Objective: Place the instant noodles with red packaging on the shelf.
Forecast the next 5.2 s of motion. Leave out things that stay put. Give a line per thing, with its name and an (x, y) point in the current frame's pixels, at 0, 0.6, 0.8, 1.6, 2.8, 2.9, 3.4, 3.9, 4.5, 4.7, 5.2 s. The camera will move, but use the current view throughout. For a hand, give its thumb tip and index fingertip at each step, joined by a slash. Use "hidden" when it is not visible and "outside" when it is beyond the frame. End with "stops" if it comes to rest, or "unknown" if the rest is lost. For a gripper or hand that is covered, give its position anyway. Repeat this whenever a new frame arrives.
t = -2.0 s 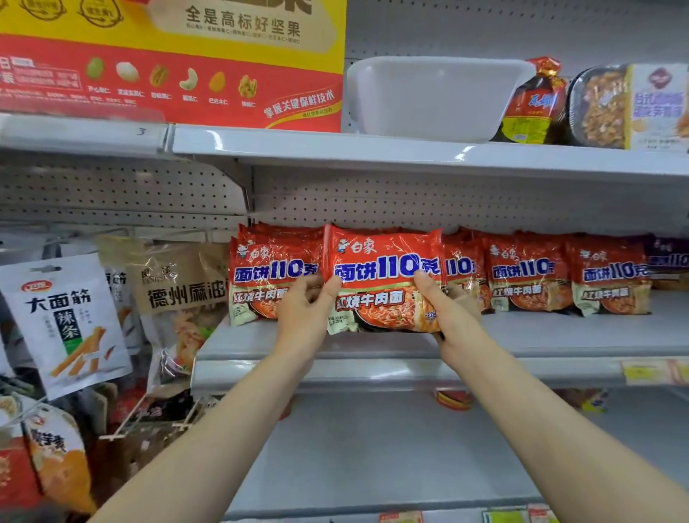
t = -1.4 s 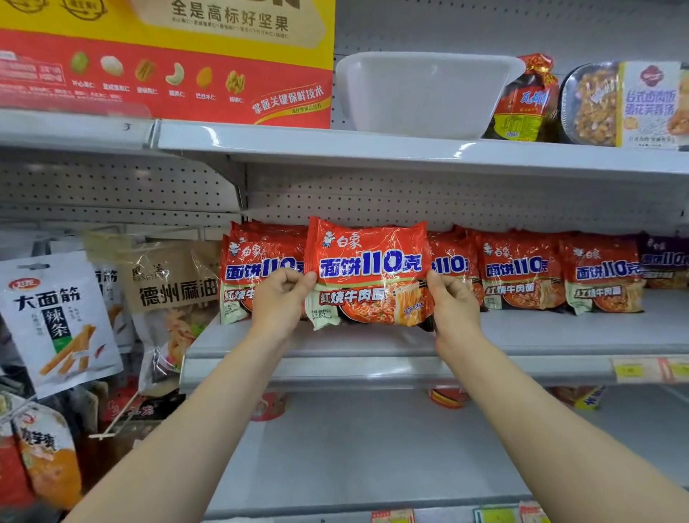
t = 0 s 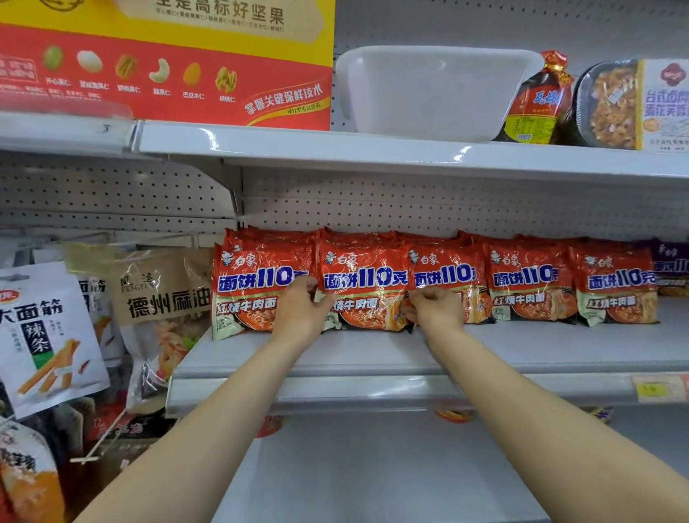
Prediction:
left hand: (335, 293)/(317, 279) (349, 295)/(336, 280) (332, 300)/(323, 281) (234, 330)/(218, 327) (263, 308)/(250, 297) (262, 307)/(247, 297) (314, 298)/(309, 306) (507, 375)/(495, 387) outside outside outside
right hand: (413, 297)/(412, 295) (369, 318)/(364, 297) (365, 319)/(363, 296) (271, 321)/(271, 297) (271, 313)/(279, 300) (272, 311)/(278, 298) (347, 296)/(345, 289) (546, 370)/(524, 364) outside outside outside

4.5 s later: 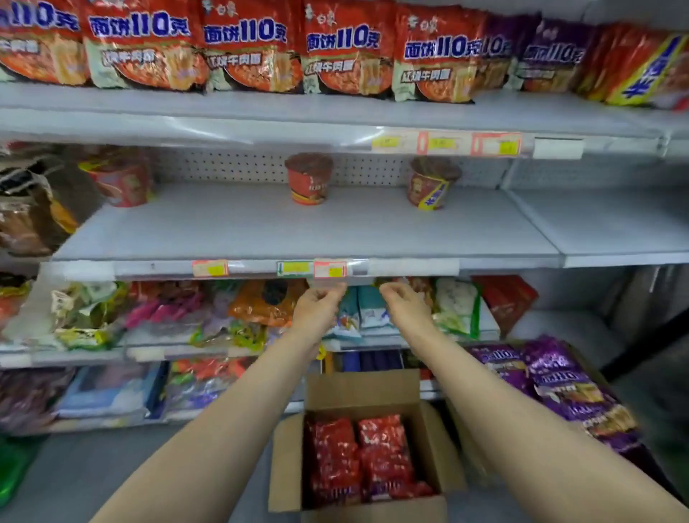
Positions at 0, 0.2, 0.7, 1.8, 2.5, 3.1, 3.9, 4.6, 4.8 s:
red instant noodle packet: (337, 491) (337, 491) (337, 491) (337, 491) (341, 485) (361, 442) (379, 317) (371, 201) (351, 158)
left hand: (344, 281)/(342, 296) (349, 312)/(344, 324) (351, 366)/(347, 372) (326, 473)/(327, 481) (328, 482)/(324, 484) (337, 438)/(331, 433) (327, 320)/(333, 326) (299, 212)/(318, 217) (275, 170)/(294, 174)
right hand: (384, 285)/(379, 288) (397, 320)/(395, 323) (403, 370)/(399, 383) (360, 472)/(363, 480) (357, 476)/(357, 483) (382, 415)/(382, 427) (399, 312)/(401, 301) (426, 190)/(413, 200) (408, 156)/(401, 162)

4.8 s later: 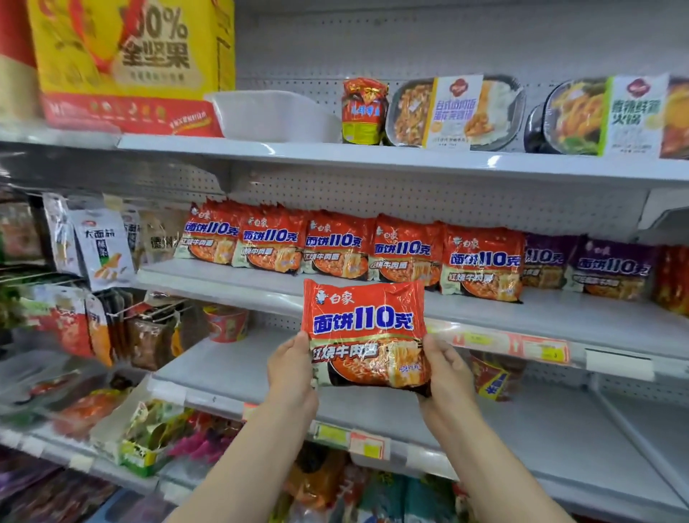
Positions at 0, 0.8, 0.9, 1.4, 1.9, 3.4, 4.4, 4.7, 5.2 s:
red instant noodle packet: (366, 334) (339, 251) (337, 250) (343, 253) (341, 253) (329, 252) stops
left hand: (310, 333)/(323, 339) (288, 243)/(289, 245) (287, 243)/(288, 243) (297, 244)/(297, 245) (301, 245)/(297, 238) (367, 277)/(360, 278) outside outside outside
right hand: (423, 337)/(416, 341) (373, 252)/(369, 257) (368, 251)/(365, 255) (371, 253)/(370, 258) (369, 262)/(369, 263) (395, 279)/(400, 271) outside outside outside

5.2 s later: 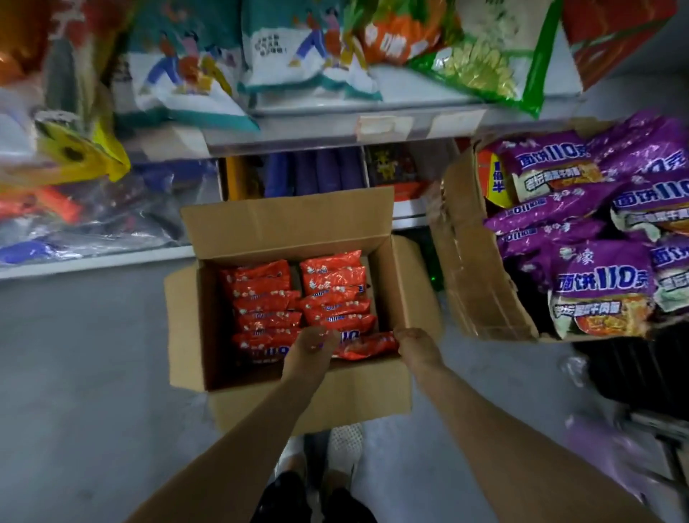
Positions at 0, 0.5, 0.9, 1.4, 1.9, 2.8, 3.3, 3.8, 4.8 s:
red instant noodle packet: (368, 346) (366, 348) (365, 347) (347, 339) (328, 348) hidden hidden hidden hidden
left hand: (344, 329)/(335, 331) (364, 355)/(354, 343) (362, 362)/(359, 349) (346, 336)/(343, 341) (275, 304)/(286, 310) unknown
right hand: (393, 329)/(391, 340) (387, 331)/(383, 338) (379, 328)/(379, 334) (381, 325)/(382, 330) (356, 302)/(354, 315) unknown

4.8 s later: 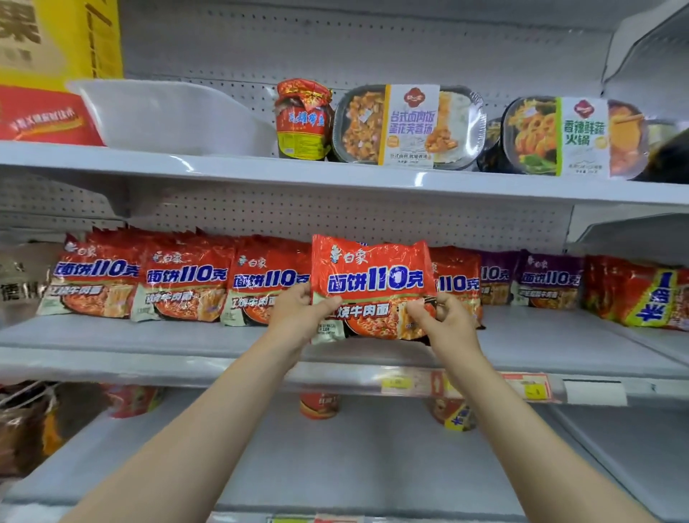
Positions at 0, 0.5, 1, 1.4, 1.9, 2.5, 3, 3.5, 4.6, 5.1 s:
red instant noodle packet: (371, 289) (375, 293) (368, 294) (368, 290) (362, 289) (349, 283) stops
left hand: (341, 301)/(332, 289) (345, 292)/(334, 289) (337, 291)/(324, 285) (342, 294)/(317, 273) (363, 311)/(342, 291) (377, 307)/(358, 305) (417, 425)/(400, 423) outside outside outside
right hand: (409, 301)/(419, 294) (394, 301)/(408, 294) (388, 302)/(400, 296) (396, 298)/(409, 284) (381, 309)/(386, 292) (406, 313)/(408, 302) (464, 431)/(457, 415) outside outside outside

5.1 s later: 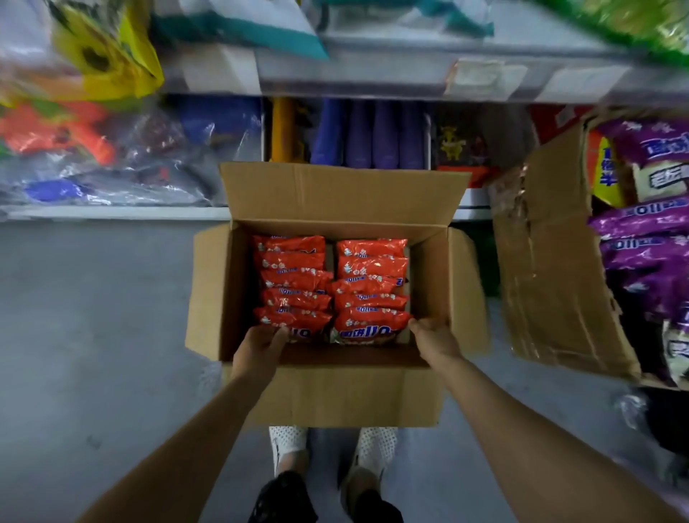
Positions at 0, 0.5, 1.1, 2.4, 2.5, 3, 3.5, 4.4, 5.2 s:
red instant noodle packet: (295, 325) (296, 324) (293, 327) (286, 314) (286, 305) (233, 257) hidden hidden hidden
red instant noodle packet: (369, 326) (367, 326) (361, 329) (371, 317) (373, 315) (415, 305) hidden hidden hidden
left hand: (287, 328)/(284, 336) (283, 311)/(259, 304) (286, 328)/(267, 314) (270, 302)/(270, 296) (266, 293)/(270, 285) (155, 214)/(181, 222) unknown
right hand: (414, 316)/(410, 330) (387, 315)/(406, 312) (378, 337)/(385, 325) (386, 301)/(389, 303) (393, 295)/(394, 301) (481, 271)/(461, 293) unknown

